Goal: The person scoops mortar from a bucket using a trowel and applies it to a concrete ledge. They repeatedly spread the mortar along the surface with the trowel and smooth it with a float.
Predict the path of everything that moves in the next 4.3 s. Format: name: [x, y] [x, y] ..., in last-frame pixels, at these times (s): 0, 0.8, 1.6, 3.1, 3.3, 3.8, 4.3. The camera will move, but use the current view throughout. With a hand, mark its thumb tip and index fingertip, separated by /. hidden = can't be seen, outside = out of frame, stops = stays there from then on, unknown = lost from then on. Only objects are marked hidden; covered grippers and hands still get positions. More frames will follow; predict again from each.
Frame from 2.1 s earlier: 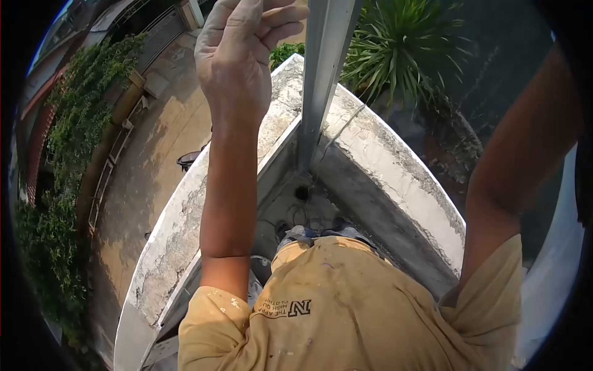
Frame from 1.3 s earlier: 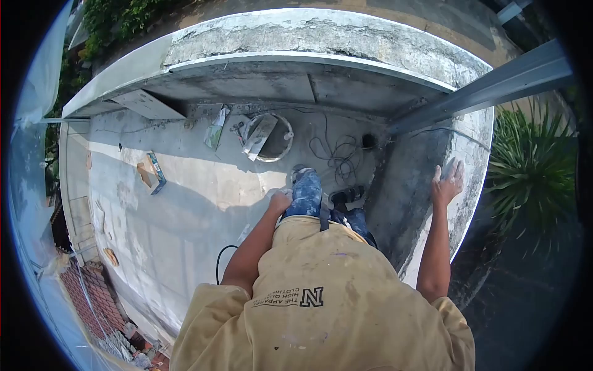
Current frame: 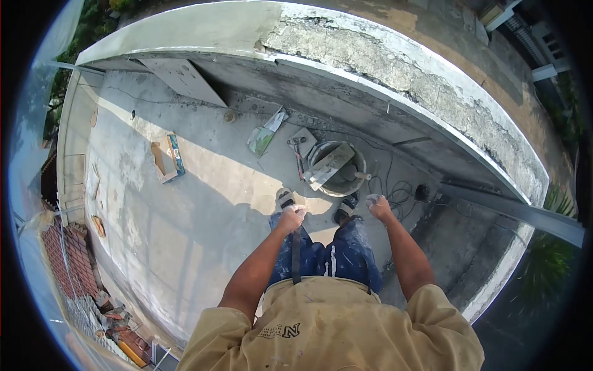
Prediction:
white mortar bucket: [336, 169] [336, 169] [336, 169] [336, 169] [336, 169] [344, 168] [312, 200]
pointed trowel with wooden handle: [358, 174] [342, 188] [339, 181] [358, 190] [374, 202] [376, 198] [340, 179]
rectangular plastering float: [330, 166] [330, 170] [308, 173] [289, 179] [289, 177] [307, 164] [270, 165]
left hand: [305, 211]/[305, 210] [327, 177]/[319, 176] [308, 179]/[298, 177] [298, 187]/[297, 189] [302, 180]/[303, 184] [324, 173]/[316, 178] [289, 189]/[281, 187]
right hand: [368, 204]/[368, 199] [345, 187]/[343, 189] [338, 197]/[337, 196] [360, 201]/[359, 205] [372, 216]/[373, 220] [366, 218]/[366, 223] [353, 188]/[350, 174]

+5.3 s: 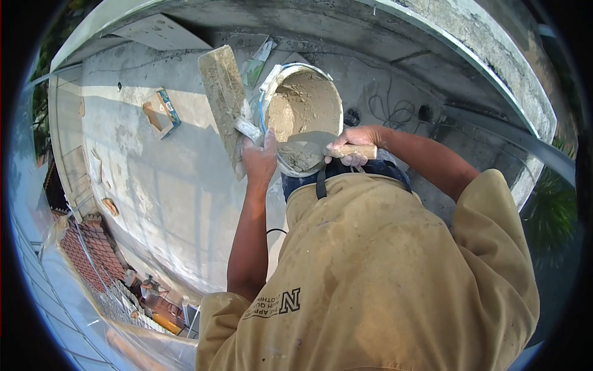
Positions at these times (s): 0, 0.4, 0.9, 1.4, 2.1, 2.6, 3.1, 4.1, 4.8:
white mortar bucket: [301, 119] [300, 112] [302, 117] [299, 120] [303, 114] [284, 97] [264, 87] [310, 87] [305, 84]
pointed trowel with wooden handle: [317, 154] [335, 115] [433, 11] [401, 13] [431, 71] [389, 18] [417, 24] [465, 47] [416, 28]
rectangular plastering float: [227, 109] [217, 117] [221, 127] [222, 137] [219, 127] [207, 93] [198, 88] [229, 81] [228, 79]
left hand: [269, 130]/[260, 125] [264, 129]/[255, 124] [264, 140]/[256, 135] [263, 148]/[257, 143] [264, 138]/[259, 133] [247, 115]/[243, 110] [233, 105]/[232, 105] [268, 102]/[264, 104] [265, 99]/[261, 102]
right hand: [330, 147]/[329, 163] [363, 131]/[362, 137] [433, 60]/[441, 44] [404, 50]/[417, 36] [427, 114]/[442, 97] [374, 73]/[395, 50] [432, 84]/[436, 54] [471, 104]/[478, 77] [438, 89]/[442, 59]

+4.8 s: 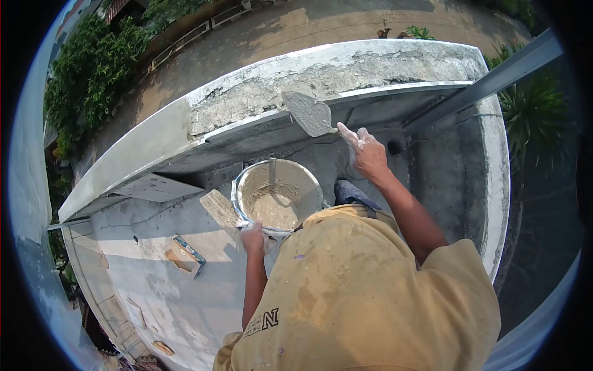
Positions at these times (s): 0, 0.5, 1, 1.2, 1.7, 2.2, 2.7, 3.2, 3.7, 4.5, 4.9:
white mortar bucket: [278, 197] [277, 201] [291, 207] [294, 208] [301, 206] [308, 201] [290, 188] [304, 181] [308, 183] [306, 183] [303, 188]
pointed trowel with wooden handle: [314, 118] [385, 116] [285, 201] [283, 188] [293, 183] [325, 221] [322, 182] [417, 78] [407, 103] [375, 97] [362, 127]
rectangular plastering float: [227, 216] [226, 222] [233, 207] [239, 211] [250, 204] [257, 197] [235, 216] [248, 200] [252, 199] [249, 200] [246, 208]
left hand: [258, 219]/[257, 223] [260, 227]/[258, 228] [257, 211]/[255, 218] [265, 217]/[263, 222] [279, 214]/[272, 217] [287, 208]/[278, 212] [260, 211]/[259, 209] [276, 201]/[275, 204] [281, 201]/[282, 207] [280, 204]/[280, 208] [280, 211]/[275, 213]
right hand: [355, 145]/[342, 124] [401, 152]/[400, 133] [294, 192]/[279, 195] [308, 172]/[304, 171] [315, 186]/[318, 185] [337, 219]/[339, 220] [355, 185]/[357, 192] [420, 117]/[427, 107] [414, 136]/[419, 120] [388, 134]/[391, 115] [380, 161]/[381, 140]

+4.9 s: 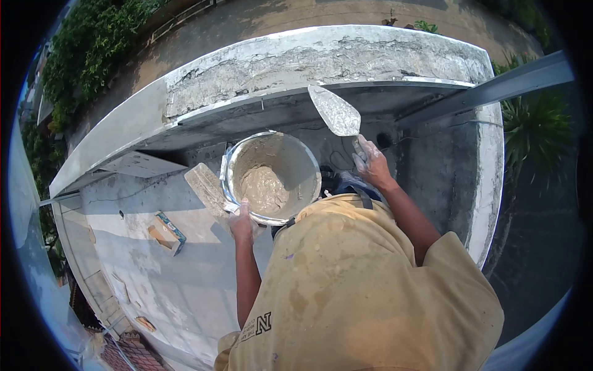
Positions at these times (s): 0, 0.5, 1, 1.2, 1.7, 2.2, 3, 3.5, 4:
white mortar bucket: [272, 178] [278, 185] [278, 189] [281, 186] [288, 182] [279, 177] [282, 170] [276, 172] [275, 175]
pointed trowel with wooden handle: [341, 119] [275, 162] [261, 180] [277, 205] [296, 201] [311, 176] [420, 93] [426, 101] [404, 90]
rectangular plastering float: [212, 195] [220, 198] [219, 194] [221, 187] [227, 187] [219, 194] [220, 184] [216, 190] [214, 192]
left hand: [245, 201]/[242, 202] [247, 205]/[246, 208] [245, 205]/[246, 208] [250, 200]/[250, 203] [259, 197]/[258, 201] [243, 197]/[245, 199] [246, 187]/[249, 190] [243, 192]/[247, 194] [242, 194]/[244, 197]
right hand: [357, 158]/[360, 136] [292, 179]/[294, 177] [292, 191]/[288, 191] [308, 210]/[305, 210] [319, 211]/[318, 207] [348, 189]/[336, 190] [411, 126]/[424, 114] [430, 140]/[439, 124] [402, 128]/[411, 116]

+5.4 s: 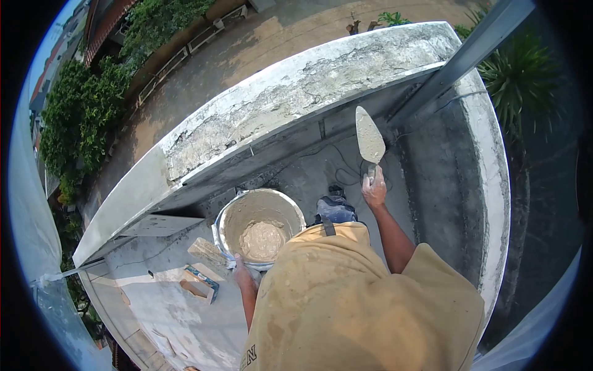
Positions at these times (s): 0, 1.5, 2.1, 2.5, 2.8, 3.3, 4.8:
white mortar bucket: [260, 228] [265, 214] [259, 229] [252, 245] [251, 245] [247, 238] [228, 252]
pointed trowel with wooden handle: [371, 143] [424, 82] [285, 204] [237, 245] [248, 227] [283, 249] [235, 164]
rectangular plastering float: [213, 258] [219, 245] [208, 249] [200, 252] [202, 255] [203, 254] [201, 284]
left hand: [239, 252]/[242, 256] [242, 238]/[247, 243] [230, 246]/[231, 247] [219, 253]/[222, 255] [223, 256]/[224, 258] [233, 259]/[228, 258] [217, 274]/[219, 272]
right hand: [365, 172]/[375, 162] [436, 90]/[436, 102] [313, 202]/[317, 199] [247, 234]/[241, 234] [272, 220]/[275, 218] [299, 246]/[299, 243] [266, 191]/[257, 174]

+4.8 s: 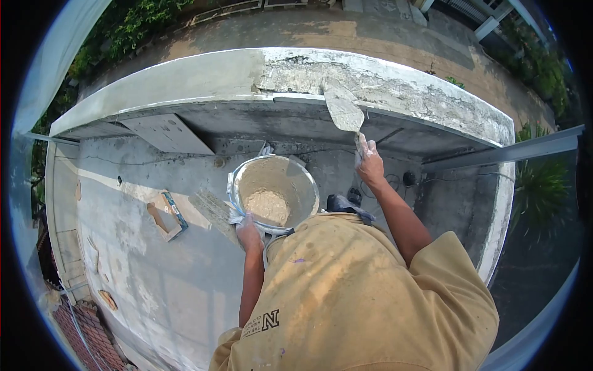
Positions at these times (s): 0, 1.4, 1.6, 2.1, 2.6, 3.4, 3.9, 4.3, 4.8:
white mortar bucket: [274, 193] [296, 198] [293, 201] [300, 199] [295, 196] [251, 179] [235, 172] stops
pointed trowel with wooden handle: [347, 115] [288, 209] [283, 180] [300, 202] [299, 225] [286, 88] [292, 112] [283, 90] [284, 103]
rectangular plastering float: [219, 214] [230, 176] [225, 187] [237, 186] [224, 195] [188, 193] [178, 179] [182, 172] [181, 174]
left hand: [248, 211]/[246, 210] [257, 192]/[251, 194] [254, 201]/[249, 202] [273, 208]/[263, 202] [266, 207]/[257, 203] [220, 196]/[218, 196] [206, 184]/[206, 184] stops
right hand: [360, 155]/[362, 135] [295, 194]/[291, 189] [309, 174]/[311, 173] [320, 217]/[318, 211] [321, 224]/[321, 227] [306, 125]/[309, 108] [313, 145]/[313, 127] [295, 129]/[299, 112] [310, 137]/[307, 117]

